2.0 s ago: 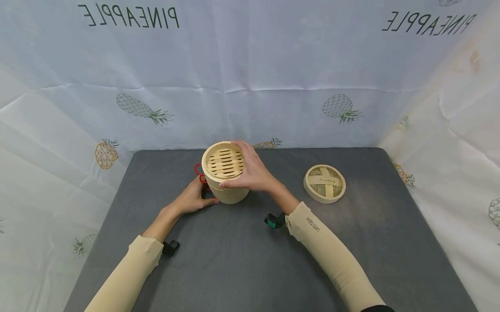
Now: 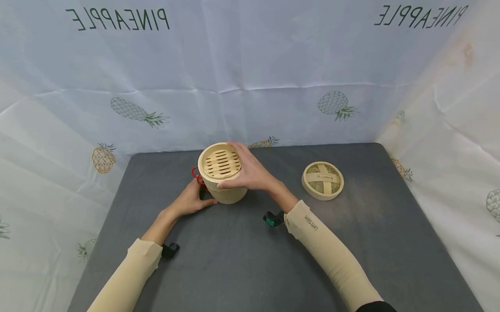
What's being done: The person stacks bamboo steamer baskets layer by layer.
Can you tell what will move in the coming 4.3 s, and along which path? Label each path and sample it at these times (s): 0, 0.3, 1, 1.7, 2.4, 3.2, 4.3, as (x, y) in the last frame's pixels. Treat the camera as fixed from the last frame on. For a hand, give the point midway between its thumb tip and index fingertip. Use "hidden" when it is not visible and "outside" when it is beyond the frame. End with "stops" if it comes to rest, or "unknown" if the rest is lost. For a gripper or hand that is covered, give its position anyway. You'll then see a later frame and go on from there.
right hand: (220, 163) (220, 161) (225, 161) (233, 163) (247, 165) (271, 168) (305, 173)

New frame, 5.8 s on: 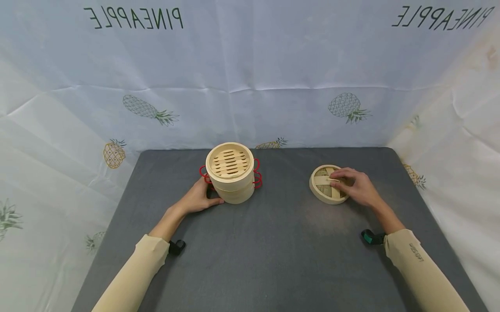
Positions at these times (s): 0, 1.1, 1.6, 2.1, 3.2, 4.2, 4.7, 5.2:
woven bamboo steamer lid: (330, 183) (329, 184) (325, 183) (316, 180) (302, 170) (289, 162) (283, 160) (280, 158)
right hand: (333, 182) (332, 182) (329, 181) (320, 180) (308, 165) (297, 157) (291, 156) (288, 153)

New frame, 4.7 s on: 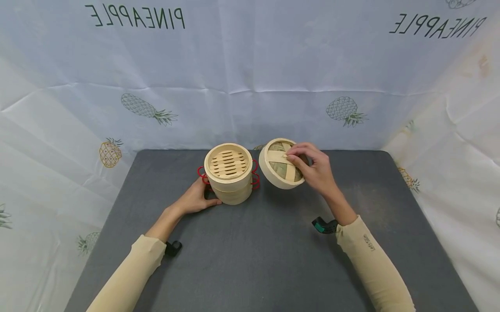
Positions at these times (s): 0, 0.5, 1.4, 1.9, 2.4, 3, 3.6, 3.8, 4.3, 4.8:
woven bamboo steamer lid: (283, 161) (280, 159) (267, 157) (257, 155) (249, 155) (242, 156) (235, 156) (234, 156) (229, 154) (227, 154)
right hand: (290, 157) (286, 155) (272, 154) (263, 152) (253, 151) (245, 153) (238, 153) (236, 153) (229, 150) (226, 150)

